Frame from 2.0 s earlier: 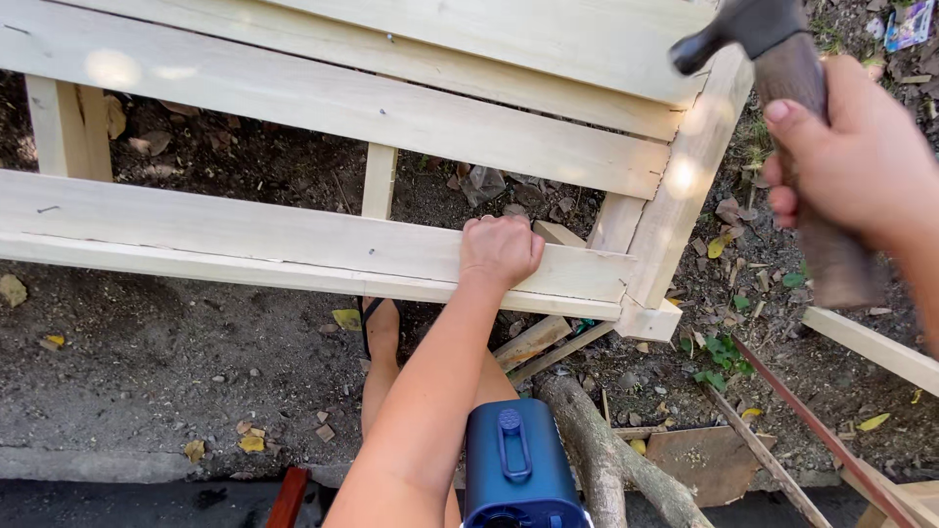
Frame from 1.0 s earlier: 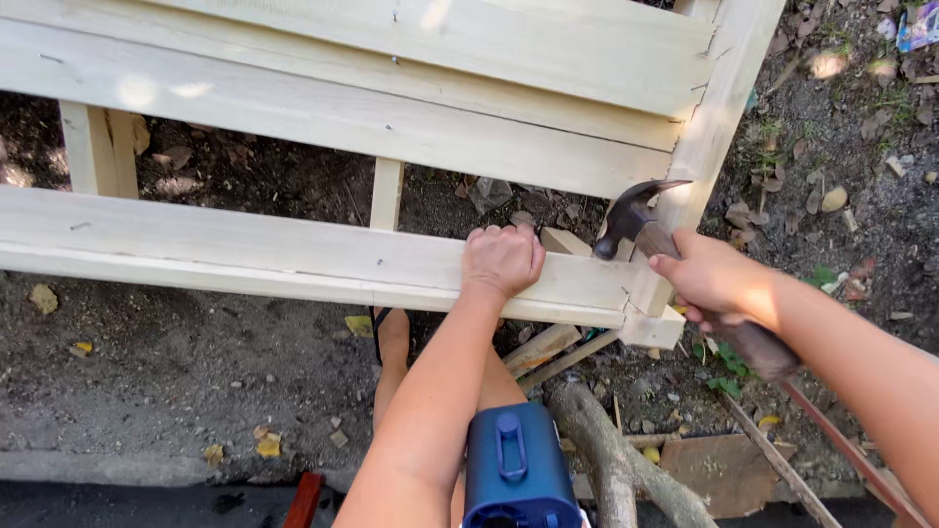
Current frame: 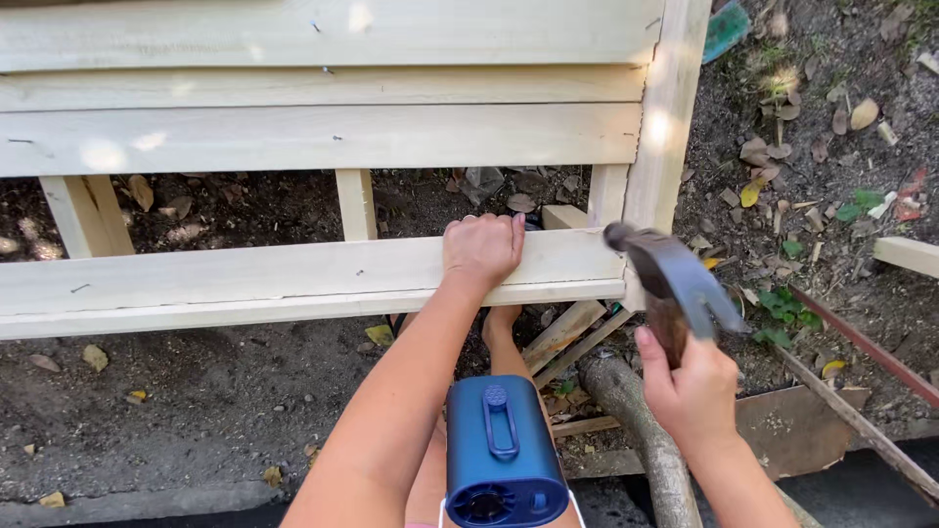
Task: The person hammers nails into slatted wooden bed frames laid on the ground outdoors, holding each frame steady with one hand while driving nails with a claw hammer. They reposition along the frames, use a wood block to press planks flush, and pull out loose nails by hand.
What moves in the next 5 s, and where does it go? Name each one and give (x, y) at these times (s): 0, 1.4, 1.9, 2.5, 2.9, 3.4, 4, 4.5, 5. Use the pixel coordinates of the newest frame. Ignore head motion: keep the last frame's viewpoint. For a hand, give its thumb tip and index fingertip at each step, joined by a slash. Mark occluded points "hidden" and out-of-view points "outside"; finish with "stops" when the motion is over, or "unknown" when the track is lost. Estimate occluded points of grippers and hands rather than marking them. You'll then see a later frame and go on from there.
claw hammer with wooden handle: (672, 308) (722, 98) (663, 237) (621, 316) (725, 160) (664, 204) (638, 164) (653, 135) (578, 368)
left hand: (524, 221)/(507, 243) (524, 213)/(508, 233) (522, 218)/(507, 236) (518, 220)/(501, 239) (513, 222)/(500, 240) (515, 223)/(501, 242) (474, 231)/(473, 246) (461, 256)/(458, 240) (508, 238)/(498, 232)
right hand: (638, 339)/(651, 341) (686, 95)/(691, 112) (626, 229)/(654, 232) (603, 341)/(621, 324) (698, 207)/(715, 214) (636, 182)/(659, 189) (616, 184)/(647, 199) (631, 146)/(656, 164) (545, 361)/(562, 367)

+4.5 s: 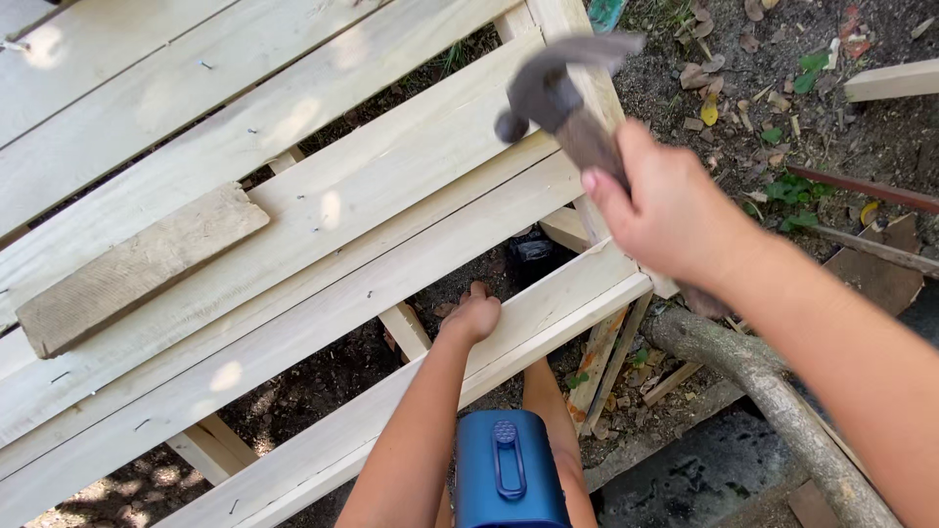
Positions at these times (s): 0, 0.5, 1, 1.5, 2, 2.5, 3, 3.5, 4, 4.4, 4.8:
claw hammer with wooden handle: (605, 158) (642, 342) (635, 352) (602, 333) (610, 335) (651, 355) (640, 347) (660, 299) (668, 265) stops
left hand: (495, 297)/(482, 283) (525, 263)/(513, 260) (530, 269)/(521, 262) (532, 268)/(520, 257) (536, 265)/(521, 255) (563, 251)/(557, 245) (542, 243)/(538, 242) (602, 253)/(590, 249) (598, 245)/(585, 245) (542, 256)/(520, 268) (584, 257)/(572, 253)
right hand: (593, 178)/(619, 175) (611, 352)/(628, 347) (602, 343)/(625, 340) (587, 337)/(593, 344) (588, 338)/(587, 341) (623, 357)/(623, 356) (618, 334)/(643, 326) (637, 300)/(639, 305) (650, 263)/(645, 274) stops

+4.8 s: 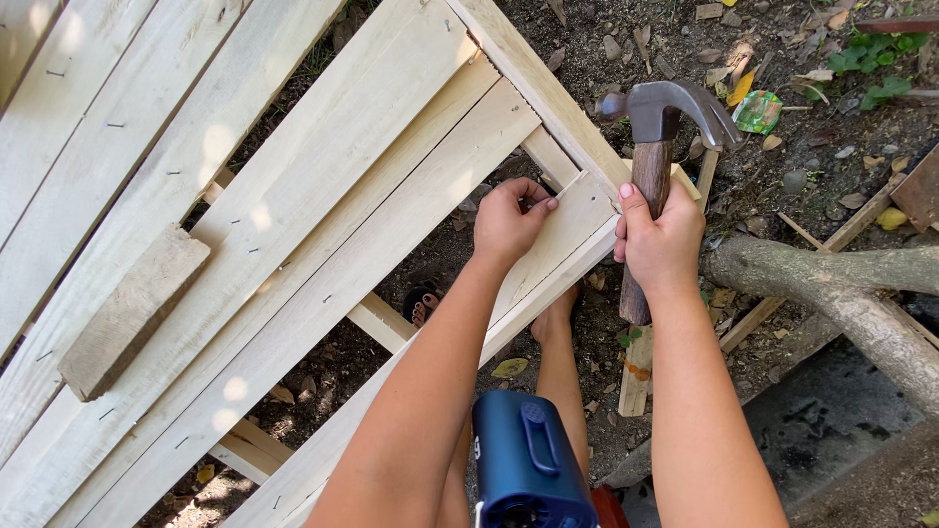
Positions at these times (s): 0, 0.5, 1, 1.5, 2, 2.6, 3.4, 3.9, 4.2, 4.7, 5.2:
claw hammer with wooden handle: (650, 183) (655, 173) (642, 155) (435, 233) (393, 185) (412, 215) (485, 251) (485, 271) (466, 267) (430, 256) (444, 264)
left hand: (557, 201)/(546, 199) (500, 227)/(484, 251) (357, 355)/(351, 348) (367, 355)/(363, 352) (370, 349)/(367, 350) (369, 348)/(364, 348) (365, 349)/(362, 350) (352, 353)/(344, 350) (345, 354)/(340, 349) (338, 356)/(337, 351) (324, 370)/(282, 364)
right hand: (626, 184)/(627, 197) (630, 175)/(631, 189) (602, 174)/(617, 182) (379, 284)/(411, 273) (335, 256)/(361, 246) (348, 267)/(374, 253) (449, 291)/(468, 266) (497, 282)/(467, 273) (441, 312)/(422, 304) (441, 288)/(442, 259) (428, 315)/(419, 304)

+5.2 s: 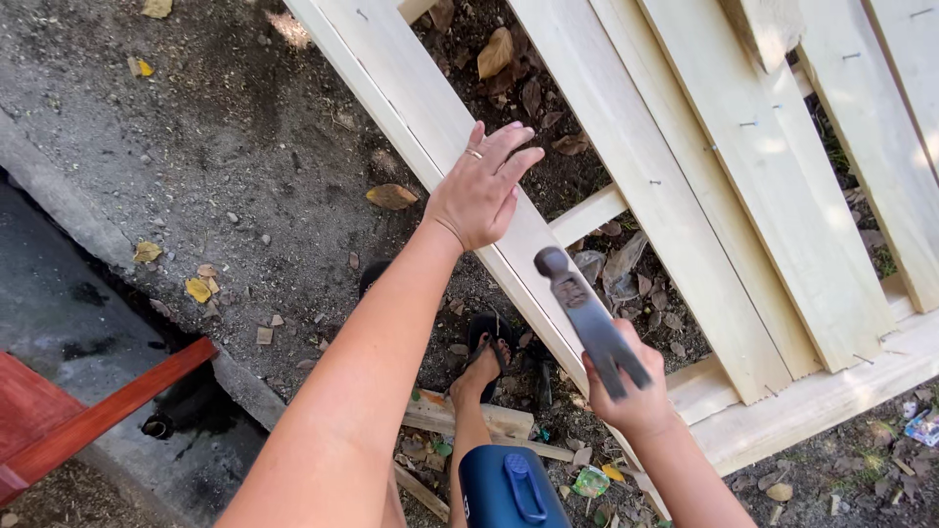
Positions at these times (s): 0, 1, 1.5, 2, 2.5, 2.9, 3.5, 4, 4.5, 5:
claw hammer with wooden handle: (599, 334) (555, 249) (557, 250) (555, 223) (683, 44) outside outside stops
long pale wooden slat: (741, 139) (741, 139) (741, 139) (741, 139) (741, 139) (741, 139) (741, 139) outside outside outside
left hand: (510, 187)/(539, 149) (501, 180)/(512, 146) (434, 156)/(413, 103) (417, 120)/(420, 112) (576, 29)/(578, 34) outside outside outside outside outside
right hand: (581, 338)/(587, 325) (511, 238)/(530, 257) (512, 244)/(534, 265) (513, 215)/(514, 231) (672, 41)/(723, 20) outside outside (575, 2)/outside (546, 78)/(604, 39) (444, 54)/(502, 9)

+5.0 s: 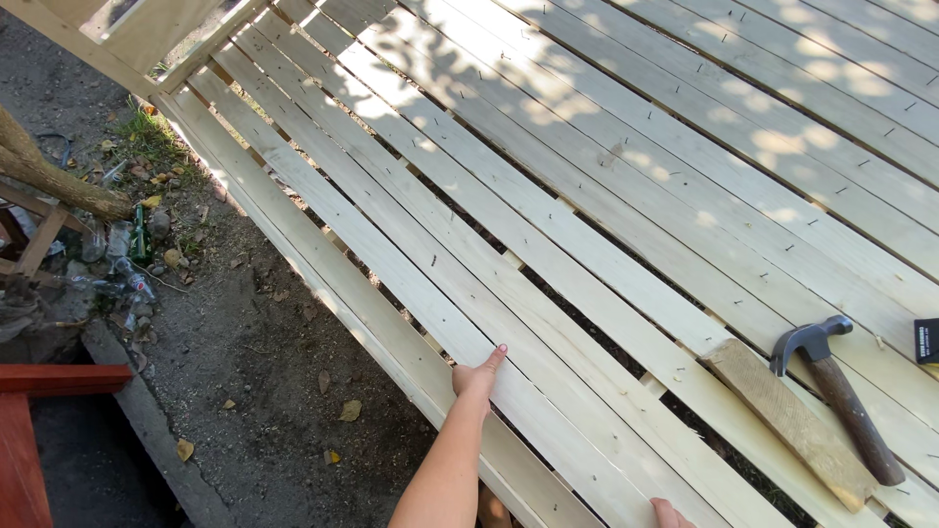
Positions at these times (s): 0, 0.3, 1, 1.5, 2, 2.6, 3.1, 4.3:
long pale wooden slat: (448, 323) (434, 334) (467, 365) (513, 422) (540, 446) (569, 484) (559, 483) (563, 477)
long pale wooden slat: (477, 305) (477, 305) (477, 305) (477, 305) (477, 305) (477, 305) (607, 452) (488, 313)
long pale wooden slat: (494, 285) (494, 285) (494, 285) (494, 285) (494, 285) (494, 285) (650, 432) (514, 287)
left hand: (511, 337)/(483, 367) (495, 364)/(435, 368) (515, 429)/(525, 376) (499, 458)/(521, 398) (506, 458)/(529, 408) (528, 425)/(522, 419) (526, 427)/(519, 416) (550, 444)/(537, 438)
right hand: (607, 510)/(633, 462) (595, 522)/(622, 473) outside/(627, 498) outside/(644, 514) outside (637, 523)/outside outside/(704, 514) outside

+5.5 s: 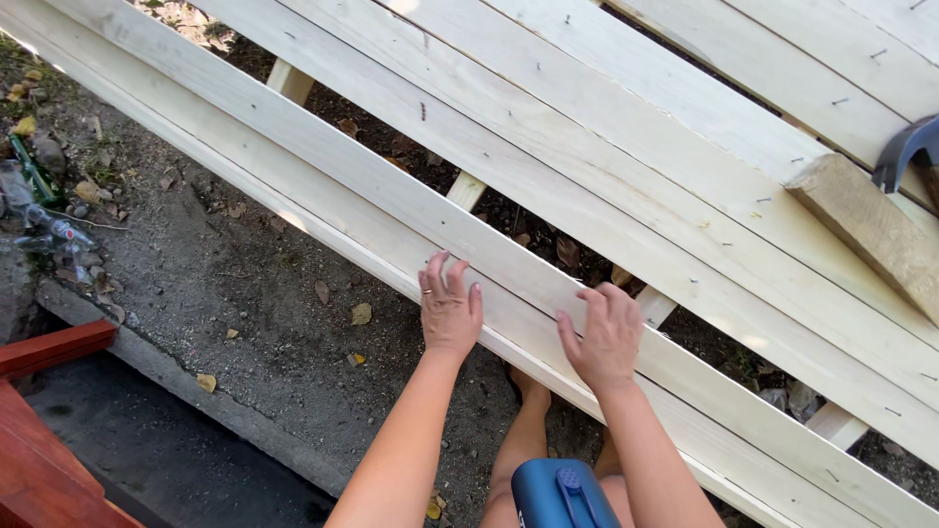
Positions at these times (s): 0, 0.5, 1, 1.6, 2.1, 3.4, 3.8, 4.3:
claw hammer with wooden handle: (917, 158) (917, 158) (917, 158) (917, 158) (917, 158) (921, 236) (619, 328) (509, 269)
long pale wooden slat: (477, 246) (423, 214) (436, 234) (436, 244) (466, 262) (528, 307) (528, 307) (446, 233)
left hand: (476, 283)/(462, 260) (405, 212)/(392, 188) (436, 222)/(436, 193) (429, 219)/(428, 191) (510, 262)/(522, 243) (650, 277)/(677, 181) (630, 190)/(652, 162) (429, 217)/(423, 191)
right hand: (558, 313)/(583, 292) (456, 220)/(491, 235) (471, 243)/(500, 254) (462, 245)/(491, 254) (594, 311)/(604, 306) (900, 226)/(935, 241) (593, 327)/(592, 335) (499, 259)/(506, 272)

